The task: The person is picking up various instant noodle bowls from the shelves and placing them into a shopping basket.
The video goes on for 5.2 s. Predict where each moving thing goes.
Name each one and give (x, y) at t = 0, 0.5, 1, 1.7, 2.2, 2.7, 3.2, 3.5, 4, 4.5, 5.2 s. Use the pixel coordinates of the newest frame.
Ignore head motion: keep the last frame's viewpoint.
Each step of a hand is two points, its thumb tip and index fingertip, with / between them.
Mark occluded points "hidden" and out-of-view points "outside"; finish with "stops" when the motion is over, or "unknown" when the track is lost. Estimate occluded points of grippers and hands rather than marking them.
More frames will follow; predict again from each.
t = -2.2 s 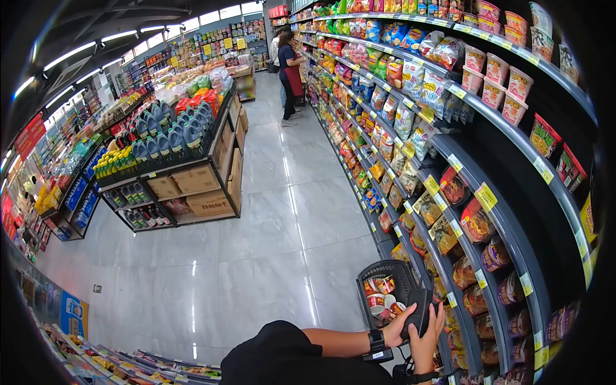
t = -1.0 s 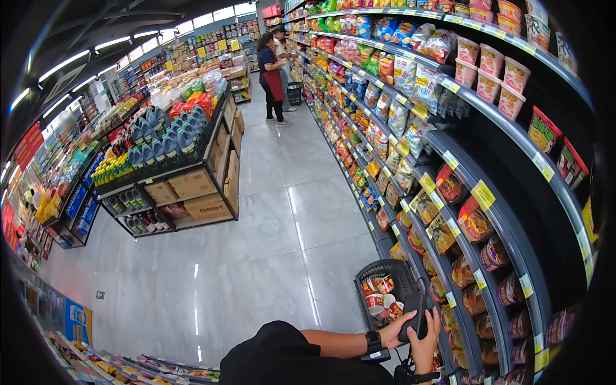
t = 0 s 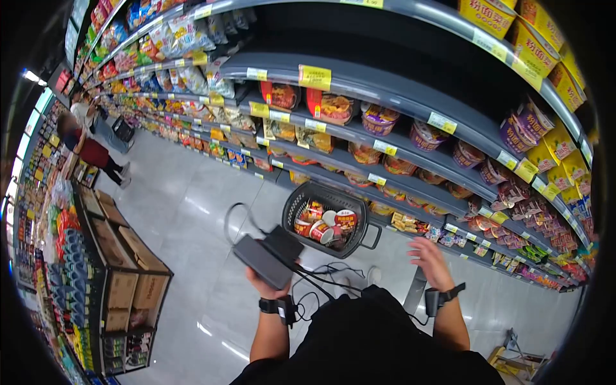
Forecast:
black electronic box with cables: (264, 260) (334, 244) (349, 225) (384, 121) (400, 111) (402, 84) (417, 81) stops
purple noodle bowl: (534, 119) (534, 119) (534, 119) (534, 119) (534, 119) (534, 119) (534, 119) (494, 128) (496, 133) (497, 122) (430, 165)
purple noodle bowl: (518, 136) (518, 136) (518, 136) (518, 136) (518, 136) (518, 136) (518, 136) (454, 166) (461, 180) (466, 184) (350, 129)
left hand: (259, 247)/(272, 228) (332, 224)/(334, 213) (343, 199)/(348, 188) (344, 104)/(357, 108) (360, 95)/(365, 92) (343, 98)/(341, 88) (332, 171)/(340, 131) (383, 94)/(389, 80) (366, 127)/(382, 104) (354, 163)/(369, 128) (283, 231)/(289, 177)
right hand: (396, 234)/(391, 226) (336, 237)/(348, 204) (342, 210)/(365, 187) (339, 146)/(362, 111) (354, 119)/(373, 101) (338, 113)/(354, 93) (445, 173)/(467, 156) (462, 148)/(472, 127) (452, 163)/(468, 142) (461, 168)/(463, 148) (404, 193)/(402, 181)

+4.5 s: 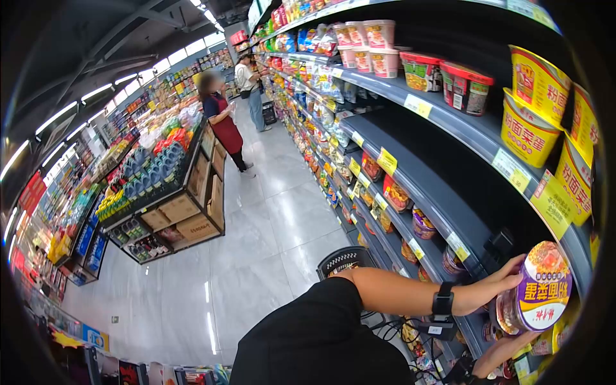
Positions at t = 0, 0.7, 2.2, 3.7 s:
purple noodle bowl: (541, 287) (497, 304) (351, 230) (338, 279)
purple noodle bowl: (508, 310) (480, 245) (403, 233) (450, 248)
left hand: (463, 256)/(477, 244) (385, 263)/(412, 234) (332, 226)/(355, 227) (327, 275)/(322, 276)
right hand: (496, 313)/(504, 302) (446, 308)/(448, 301) (391, 241)/(387, 226) (442, 261)/(447, 253)

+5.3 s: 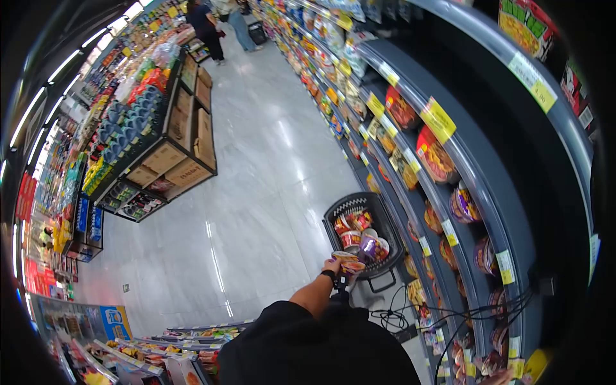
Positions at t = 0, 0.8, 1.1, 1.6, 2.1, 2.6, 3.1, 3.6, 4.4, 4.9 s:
purple noodle bowl: (348, 262) (366, 236) hidden hidden hidden hidden hidden hidden hidden hidden
left hand: (335, 238)/(327, 241) (354, 224)/(355, 223) (374, 218)/(378, 217) (339, 268)/(338, 267) (351, 291)/(347, 289) (356, 294)/(351, 292) (351, 290)/(349, 287) (358, 276)/(357, 276) (374, 259)/(374, 260) (365, 256)/(365, 256)
right hand: (478, 340)/(477, 338) (390, 367)/(389, 367) (404, 348)/(401, 345) (389, 322)/(387, 321) (417, 293)/(414, 292) (412, 299)/(411, 298) (397, 323)/(397, 321) (385, 323)/(389, 319) (390, 323)/(390, 322) (377, 320)/(376, 317)

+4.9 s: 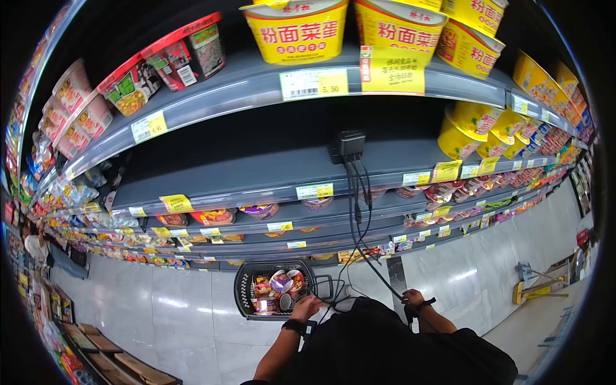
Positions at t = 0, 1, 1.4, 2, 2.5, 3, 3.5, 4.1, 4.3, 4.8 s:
purple noodle bowl: (317, 201) (317, 201) (317, 201) (317, 201) (317, 201) (317, 201) (317, 201) (361, 167) (354, 162) (351, 162)
left hand: (311, 272)/(313, 271) (289, 288)/(290, 289) (290, 281)/(292, 282) (296, 243)/(297, 240) (312, 203)/(300, 198) (306, 193)/(297, 191) (310, 194)/(302, 193) (312, 194)/(304, 191) (312, 195)/(305, 193) (328, 201)/(304, 196)
right hand: (385, 271)/(384, 271) (371, 274)/(370, 275) (374, 260)/(372, 261) (393, 205)/(389, 204) (358, 229)/(356, 225) (340, 222)/(340, 222) (367, 216)/(366, 217) (351, 190)/(344, 186) (348, 183)/(342, 181) (348, 184)/(341, 182)

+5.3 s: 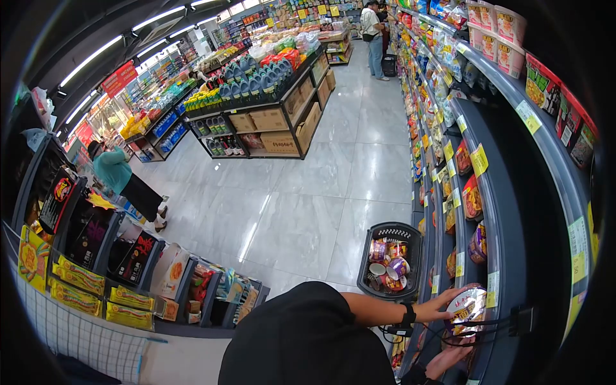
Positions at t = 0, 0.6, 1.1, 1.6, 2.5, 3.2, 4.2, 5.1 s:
purple noodle bowl: (467, 314) (436, 291) (384, 267) (368, 273) (374, 255) (363, 252) stops
left hand: (422, 290)/(432, 266) (398, 259)/(402, 253) (368, 243)/(358, 246) (365, 262)/(353, 264) (364, 248)/(364, 253) (412, 296)/(413, 296) (442, 308)/(447, 308) (389, 252)/(393, 252)
right hand: (438, 316)/(443, 308) (436, 312)/(439, 303) (438, 328)/(439, 322) (434, 335)/(432, 332) (433, 322)/(433, 321) (424, 346)/(431, 350) (431, 345)/(436, 348) (429, 325)/(432, 321)

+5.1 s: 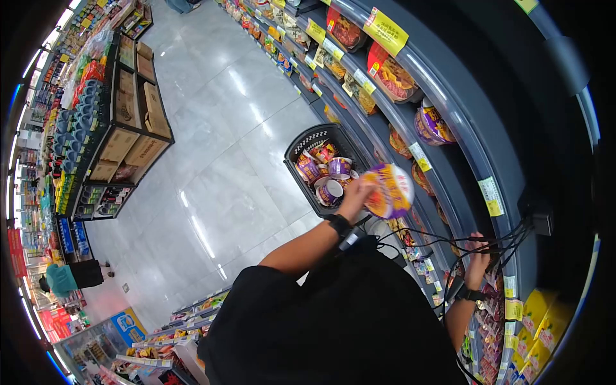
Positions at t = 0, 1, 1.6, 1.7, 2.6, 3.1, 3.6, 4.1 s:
purple noodle bowl: (387, 191) (337, 174) (337, 183) (337, 183) (337, 183) hidden hidden hidden
purple noodle bowl: (434, 124) (434, 124) (437, 149) (438, 156) (334, 197) (322, 173) (320, 164) (320, 164)
left hand: (357, 183)/(359, 178) (330, 160)/(327, 153) (404, 139)/(395, 120) (403, 145)/(395, 124) (318, 177)/(310, 177) (317, 161)/(307, 154) (362, 179)/(365, 173) (432, 259)/(433, 254)
right hand: (444, 228)/(443, 220) (372, 237)/(370, 238) (419, 149)/(421, 144) (417, 155)/(421, 148) (384, 224)/(381, 214) (405, 224)/(403, 213) (433, 246)/(428, 242) (463, 278)/(465, 272)

